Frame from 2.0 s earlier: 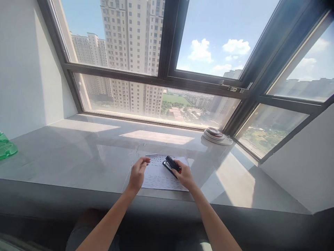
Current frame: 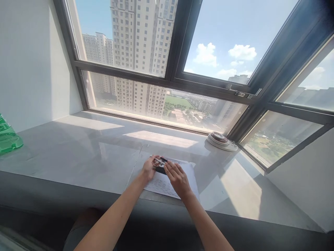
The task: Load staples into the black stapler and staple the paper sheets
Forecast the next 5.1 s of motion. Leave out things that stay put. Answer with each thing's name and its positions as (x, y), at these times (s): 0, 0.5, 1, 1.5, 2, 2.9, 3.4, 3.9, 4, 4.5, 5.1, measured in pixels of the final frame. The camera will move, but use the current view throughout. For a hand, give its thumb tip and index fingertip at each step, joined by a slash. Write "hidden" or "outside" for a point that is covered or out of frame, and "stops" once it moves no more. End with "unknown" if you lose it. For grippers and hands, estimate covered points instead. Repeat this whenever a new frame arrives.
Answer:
black stapler: (162, 165) (173, 171) (173, 174) (173, 174) (173, 174) (174, 172) (175, 172) (175, 172) (176, 172) (178, 176) (203, 169)
small strip of staples: hidden (156, 165) (174, 170) (204, 159) stops
small strip of staples: (148, 146) (148, 146) (148, 146) (148, 145) (148, 144) (163, 165) (164, 167) (163, 166) hidden hidden hidden
left hand: (155, 154)/(159, 156) (156, 153)/(159, 155) (165, 158)/(170, 161) (148, 146)/(149, 144) (147, 145)/(150, 146) (165, 168)/(167, 165) (166, 169)/(167, 168) (164, 169)/(165, 166) (163, 169)/(164, 166) (169, 180)/(172, 169) (177, 172)/(178, 170)
right hand: (171, 172)/(162, 166) (173, 174)/(174, 166) (180, 172)/(175, 169) (205, 158)/(204, 159) (206, 158)/(204, 159) (179, 176)/(177, 171) (179, 177)/(177, 170) (179, 176)/(177, 170) (181, 174)/(180, 169) (184, 176)/(181, 170) (206, 172)/(206, 166)

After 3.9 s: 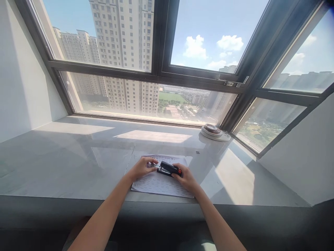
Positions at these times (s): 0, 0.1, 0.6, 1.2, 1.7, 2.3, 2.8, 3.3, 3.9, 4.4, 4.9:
black stapler: (170, 169) (171, 170) (172, 173) (197, 163) (197, 165) (195, 164) (189, 165) (191, 165) (169, 164) (200, 171) (191, 165)
handwritten paper sheets: (163, 177) (163, 177) (163, 177) (163, 177) (163, 177) (163, 177) (163, 177) (163, 177) (159, 177) (192, 179) (182, 176)
left hand: (157, 169)/(158, 165) (156, 168)/(157, 165) (162, 179)/(165, 167) (171, 170)/(171, 167) (183, 178)/(190, 169) (183, 181)/(191, 171) (185, 182)/(191, 171) (186, 182)/(190, 172) (149, 153)/(151, 151) (132, 158)/(136, 154) (128, 158)/(132, 153)
right hand: (173, 173)/(171, 168) (175, 171)/(173, 166) (177, 173)/(175, 167) (199, 166)/(200, 160) (199, 167)/(199, 161) (194, 164)/(192, 159) (189, 156)/(188, 161) (188, 160)/(188, 161) (171, 167)/(171, 166) (209, 160)/(201, 160) (191, 156)/(190, 151)

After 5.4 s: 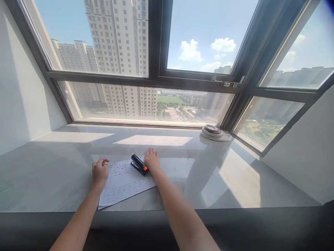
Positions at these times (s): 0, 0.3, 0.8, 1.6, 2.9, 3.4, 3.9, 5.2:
black stapler: (139, 165) (140, 165) (140, 165) (159, 169) (173, 170) stops
handwritten paper sheets: (127, 181) (128, 181) (128, 181) (148, 181) (168, 182) stops
left hand: (105, 167)/(108, 162) (104, 166)/(107, 162) (104, 166)/(108, 162) (104, 166)/(108, 162) (121, 160)/(125, 159) (151, 153)/(152, 150) (133, 159)/(135, 154) (129, 161)/(131, 158)
right hand: (148, 155)/(149, 148) (148, 155)/(150, 149) (148, 155)/(150, 149) (170, 161)/(171, 153) (199, 164)/(197, 164) stops

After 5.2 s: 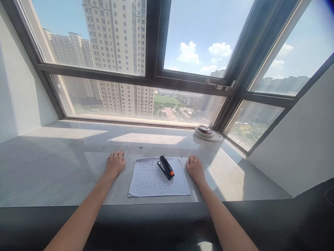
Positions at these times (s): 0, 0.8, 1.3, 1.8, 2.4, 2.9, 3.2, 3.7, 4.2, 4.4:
black stapler: (166, 167) (166, 167) (166, 167) (166, 167) (166, 167) (166, 167) (166, 168) (166, 167) (156, 163) (155, 163)
left hand: (122, 158)/(124, 155) (123, 158)/(124, 155) (123, 158)/(124, 153) (123, 158)/(125, 155) (144, 158)/(148, 157) (149, 160)/(153, 159) (148, 158)/(152, 159) (147, 156)/(152, 159) (145, 154)/(150, 156) (147, 156)/(151, 157)
right hand: (190, 161)/(189, 162) (189, 161)/(189, 162) (189, 161)/(188, 162) (189, 161)/(189, 162) (190, 161)/(188, 162) (175, 164)/(174, 162) (170, 171)/(167, 164) (173, 167)/(170, 162) (166, 170)/(158, 165) (164, 172)/(156, 167)

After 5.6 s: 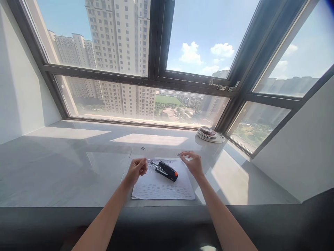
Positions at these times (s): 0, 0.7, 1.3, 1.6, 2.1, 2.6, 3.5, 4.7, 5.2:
small strip of staples: (143, 148) (143, 148) (143, 148) (143, 148) (140, 149) (137, 151) (154, 161) hidden hidden
small strip of staples: (180, 154) (190, 154) stops
left hand: (146, 159)/(145, 170) (127, 160)/(126, 165) (128, 160)/(127, 166) (128, 159)/(128, 165) (143, 152)/(146, 148) (139, 152)/(141, 153) (155, 160)/(157, 160) (157, 166)/(159, 166) (150, 160)/(152, 160)
right hand: (181, 157)/(181, 158) (199, 159)/(198, 162) (200, 165)/(199, 169) (200, 165)/(199, 169) (200, 165)/(199, 170) (200, 165)/(199, 170) (200, 165)/(200, 170) (201, 165)/(200, 170) (198, 162)/(199, 168)

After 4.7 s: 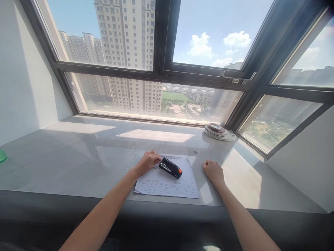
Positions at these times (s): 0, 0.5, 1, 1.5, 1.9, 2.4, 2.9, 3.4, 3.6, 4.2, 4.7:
black stapler: (171, 167) (171, 167) (170, 166) (170, 165) (200, 164) (201, 168) (202, 168) (196, 167) (201, 168) (201, 168) (204, 166)
left hand: (161, 162)/(162, 163) (153, 156)/(155, 155) (160, 171)/(163, 158) (159, 162)/(163, 160) (177, 164)/(183, 162) (176, 172)/(193, 171) (179, 175)/(196, 175) (180, 177)/(196, 175) (180, 177)/(195, 176) (180, 177)/(194, 177) (177, 175)/(192, 173)
right hand: (206, 163)/(205, 168) (204, 160)/(204, 167) (170, 167)/(169, 162) (171, 168)/(169, 160) (199, 165)/(203, 160) (200, 170)/(200, 163) (201, 171)/(199, 163) (195, 154)/(192, 160) (190, 158)/(190, 163) (189, 157)/(189, 159) (208, 169)/(206, 164)

